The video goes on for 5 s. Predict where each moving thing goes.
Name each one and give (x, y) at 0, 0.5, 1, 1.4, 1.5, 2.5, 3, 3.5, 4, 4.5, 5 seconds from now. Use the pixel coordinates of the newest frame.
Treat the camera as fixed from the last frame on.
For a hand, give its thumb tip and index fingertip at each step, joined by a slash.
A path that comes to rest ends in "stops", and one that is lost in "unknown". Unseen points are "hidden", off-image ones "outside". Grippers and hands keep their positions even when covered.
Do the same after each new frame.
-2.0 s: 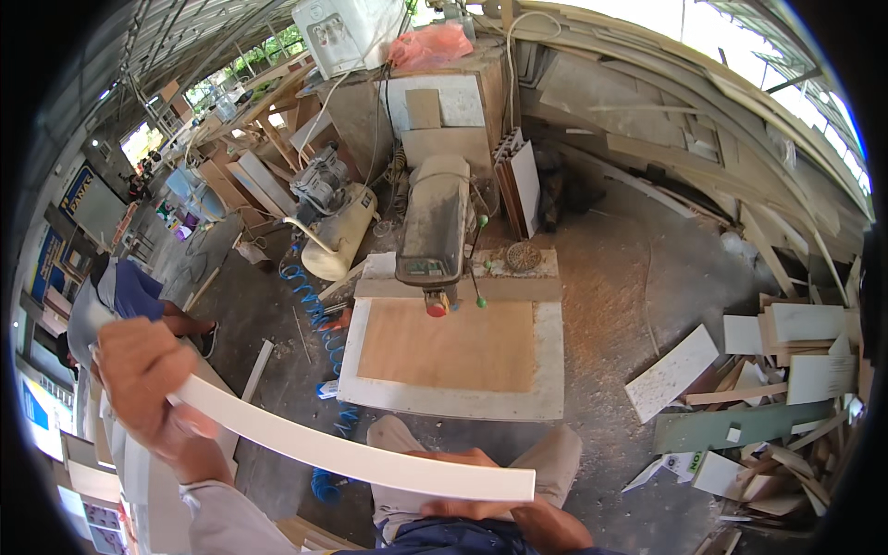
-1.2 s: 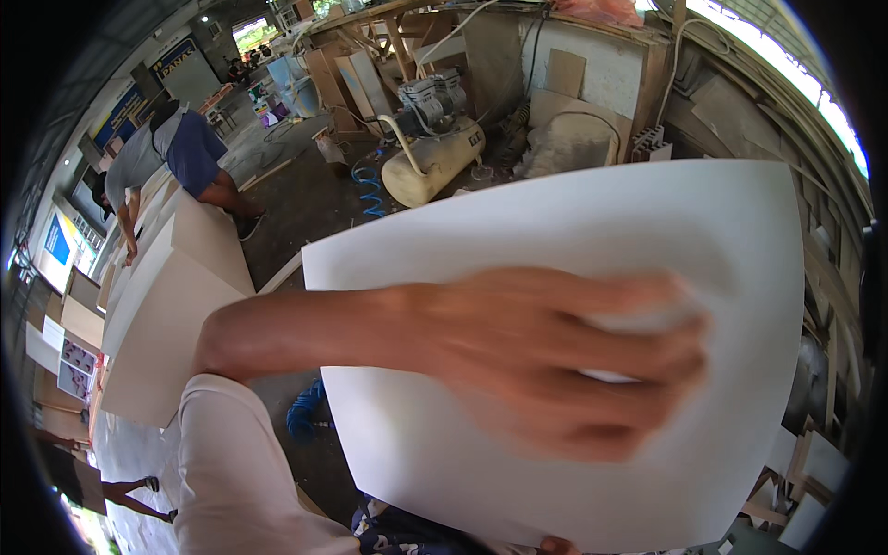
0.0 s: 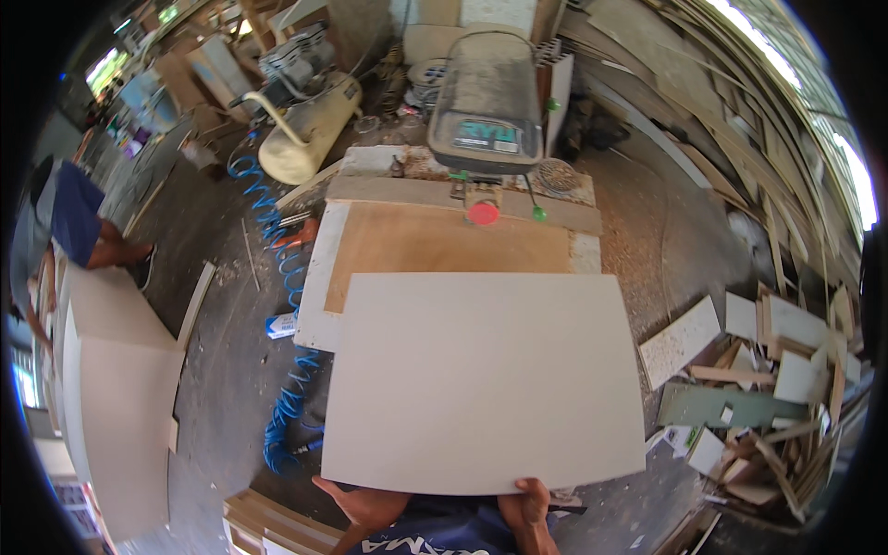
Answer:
white laminated board: (483, 382) (428, 342) (397, 325) (393, 307) (393, 301) (388, 304) (390, 294) (401, 290) stops
drill press feed handle with green knobs: (538, 160) (538, 160) (538, 160) (538, 160) (538, 160) (517, 166) (518, 162) (531, 161) (527, 160) stops
left hand: (319, 473)/(367, 437) (370, 431)/(367, 399) (326, 405)/(325, 374) (319, 371)/(323, 351) (318, 360)/(324, 347) (361, 368)/(355, 360) (362, 358)/(355, 352) (367, 345)/(369, 343) stops
right hand: (518, 484)/(515, 449) (443, 432)/(441, 410) (494, 418)/(487, 408) (478, 404)/(462, 404) (477, 399)/(461, 399) (535, 160)/(531, 132) (522, 212)/(520, 219) (531, 201)/(531, 216) (526, 197)/(527, 212) (523, 202)/(526, 218) (525, 205)/(526, 216)

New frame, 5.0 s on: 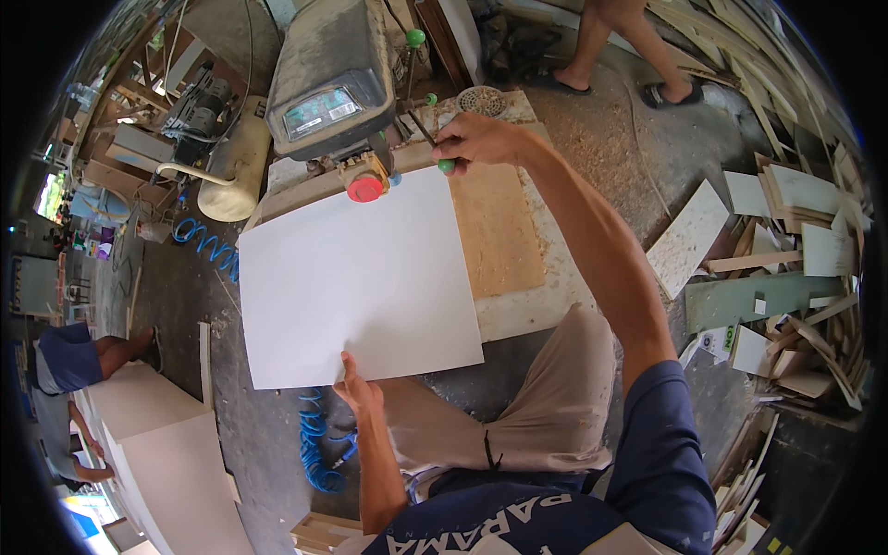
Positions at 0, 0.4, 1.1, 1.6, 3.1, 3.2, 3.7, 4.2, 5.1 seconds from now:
drill press feed handle with green knobs: (415, 108) (414, 107) (415, 108) (426, 107) (420, 100) (418, 102) (432, 103) (433, 102) (426, 104)
left hand: (346, 353)/(348, 349) (342, 353)/(346, 347) (338, 353)/(340, 351) (396, 296)/(343, 289) unknown
right hand: (434, 153)/(443, 163) (434, 155)/(444, 165) (431, 156)/(443, 166) (444, 160)/(450, 160) (411, 33)/(404, 45) (412, 31)/(404, 40) (431, 24)/(423, 37) (437, 25)/(429, 39) (436, 29)/(435, 45)

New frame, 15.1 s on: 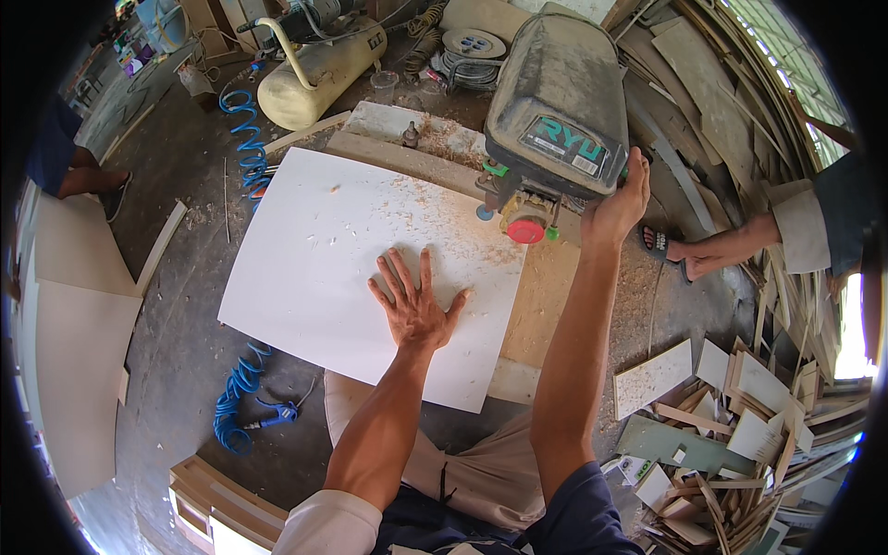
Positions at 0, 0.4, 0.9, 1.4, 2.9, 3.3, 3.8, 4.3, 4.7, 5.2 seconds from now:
right hand: (641, 151)/(628, 158) (640, 152)/(629, 161) (637, 158)/(629, 154) (641, 156)/(628, 165) (638, 164)/(624, 170) (635, 167)/(622, 173) (634, 171)/(622, 174) (634, 173)/(622, 180) stops

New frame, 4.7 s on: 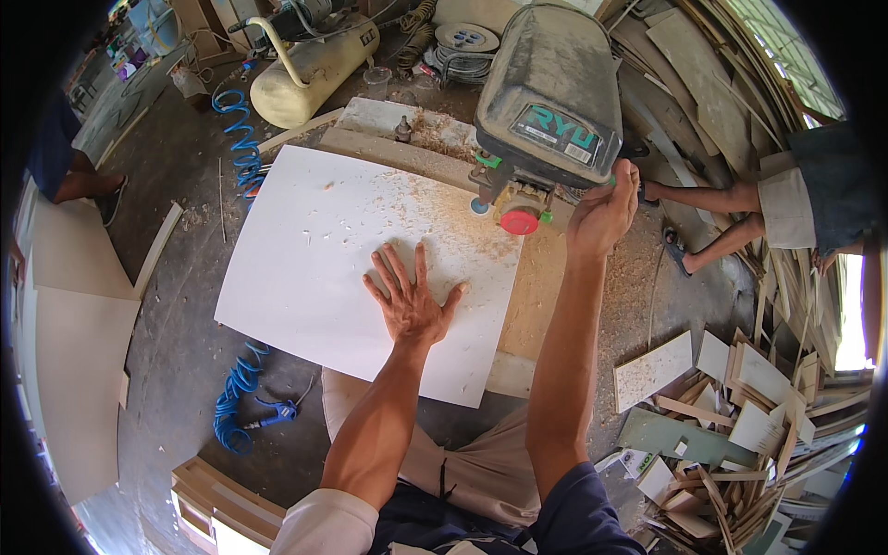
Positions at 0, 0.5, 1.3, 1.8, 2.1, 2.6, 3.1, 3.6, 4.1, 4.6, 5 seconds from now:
right hand: (630, 164)/(618, 171) (629, 167)/(615, 173) (624, 172)/(613, 181) (623, 179)/(612, 183) (622, 182)/(610, 186) (617, 187)/(607, 190) (615, 191)/(605, 195) (612, 196)/(602, 202) (611, 200)/(596, 207) (608, 204)/(593, 210) (607, 206)/(590, 210)

